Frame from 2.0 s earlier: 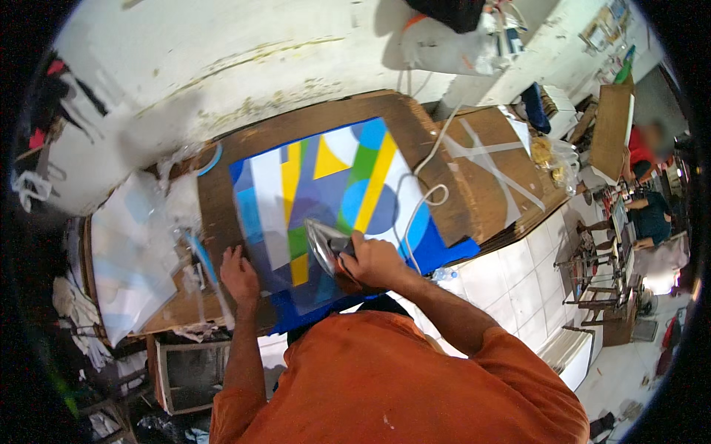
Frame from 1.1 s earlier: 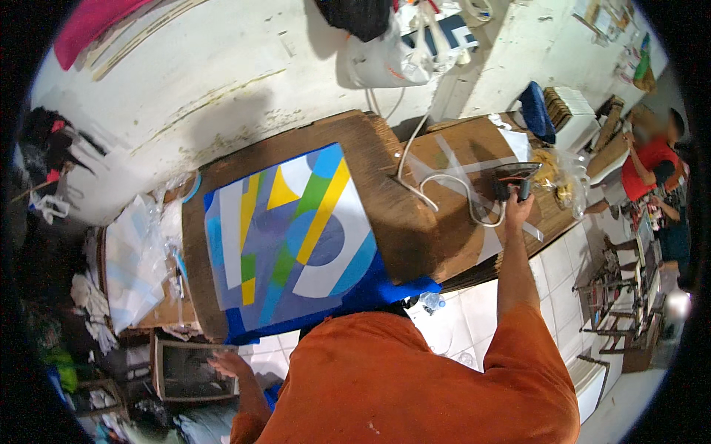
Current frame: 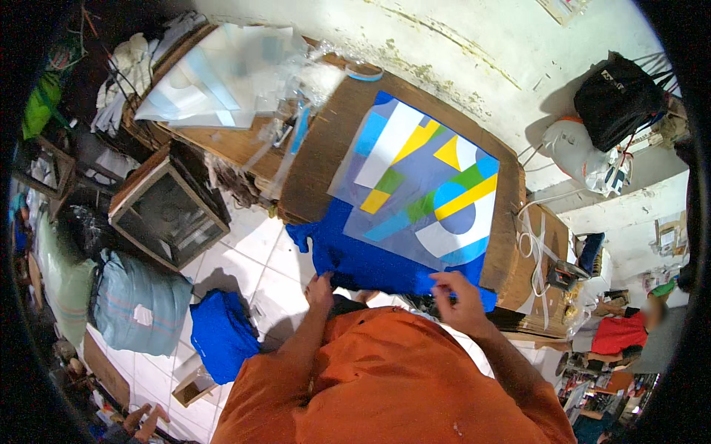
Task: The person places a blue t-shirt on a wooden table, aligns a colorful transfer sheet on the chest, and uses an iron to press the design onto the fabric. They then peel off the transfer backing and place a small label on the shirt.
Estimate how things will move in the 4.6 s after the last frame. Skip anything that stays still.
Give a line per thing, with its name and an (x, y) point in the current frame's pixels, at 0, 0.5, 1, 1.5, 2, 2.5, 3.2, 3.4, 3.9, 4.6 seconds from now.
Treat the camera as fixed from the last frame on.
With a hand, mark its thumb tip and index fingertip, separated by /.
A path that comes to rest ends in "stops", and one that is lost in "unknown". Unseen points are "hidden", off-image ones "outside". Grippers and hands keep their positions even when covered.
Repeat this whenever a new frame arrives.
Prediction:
blue t-shirt with colorful transfer: (405, 211) (422, 245) (471, 159) (457, 71) (433, 167) (479, 327) (404, 184) (408, 186) (406, 180) (402, 184)
left hand: (331, 272)/(330, 268) (349, 272)/(355, 236) (345, 179)/(341, 168) unknown
right hand: (434, 293)/(433, 275) (362, 264)/(351, 237) unknown

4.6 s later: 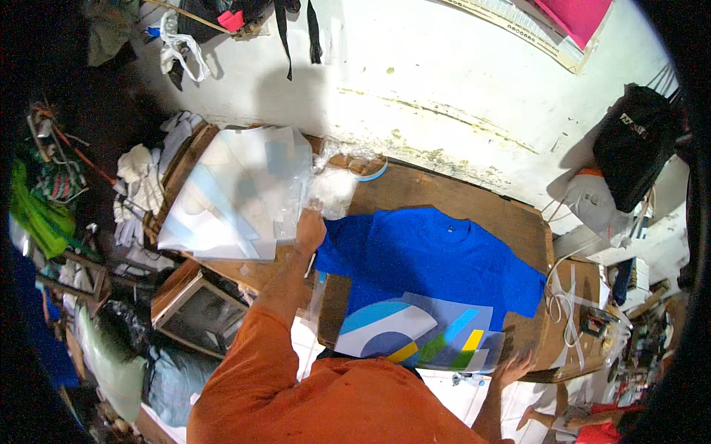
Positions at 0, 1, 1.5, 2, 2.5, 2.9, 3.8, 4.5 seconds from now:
small clear logo label: hidden hidden hidden hidden (372, 283) (450, 341) (427, 325) (439, 278)
left hand: (318, 219)/(318, 205) (319, 209)/(313, 199) (309, 203)/(308, 198) (305, 213)/(306, 214) (368, 299)/(372, 297) (435, 351)/(445, 348) (412, 330)/(407, 319) (420, 299)/(423, 282)
right hand: (517, 352)/(531, 349) (441, 419)/(468, 412) (427, 431)/(447, 424) (423, 410)/(431, 400) (442, 360)/(441, 347) (454, 348)/(447, 343) (444, 330)/(443, 327) (449, 294)/(458, 284)

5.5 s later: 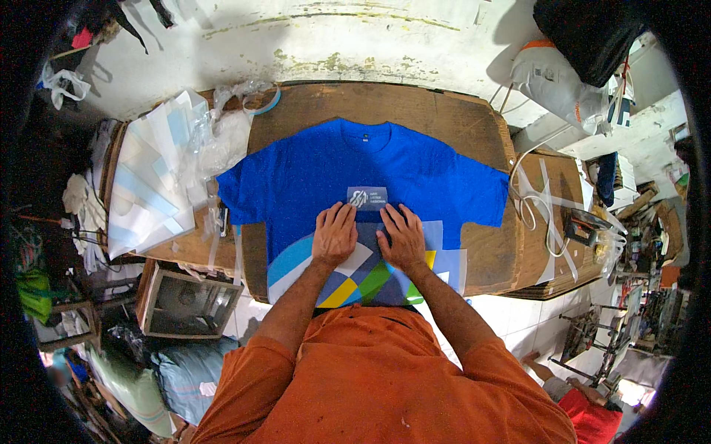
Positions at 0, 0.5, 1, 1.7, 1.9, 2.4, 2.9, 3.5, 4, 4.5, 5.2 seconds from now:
left hand: (353, 225)/(353, 207) (351, 226)/(352, 205) (350, 226)/(350, 205) (350, 223)/(348, 202) (343, 219)/(339, 198) (352, 249)/(341, 229) unknown
right hand: (380, 233)/(384, 210) (379, 233)/(383, 211) (379, 233)/(383, 210) (388, 229)/(393, 203) (410, 221)/(415, 196) (373, 214)/(356, 186) (372, 206)/(347, 182) (370, 202)/(347, 180) (386, 223)/(382, 208) (388, 231)/(386, 212) (385, 232)/(384, 213)

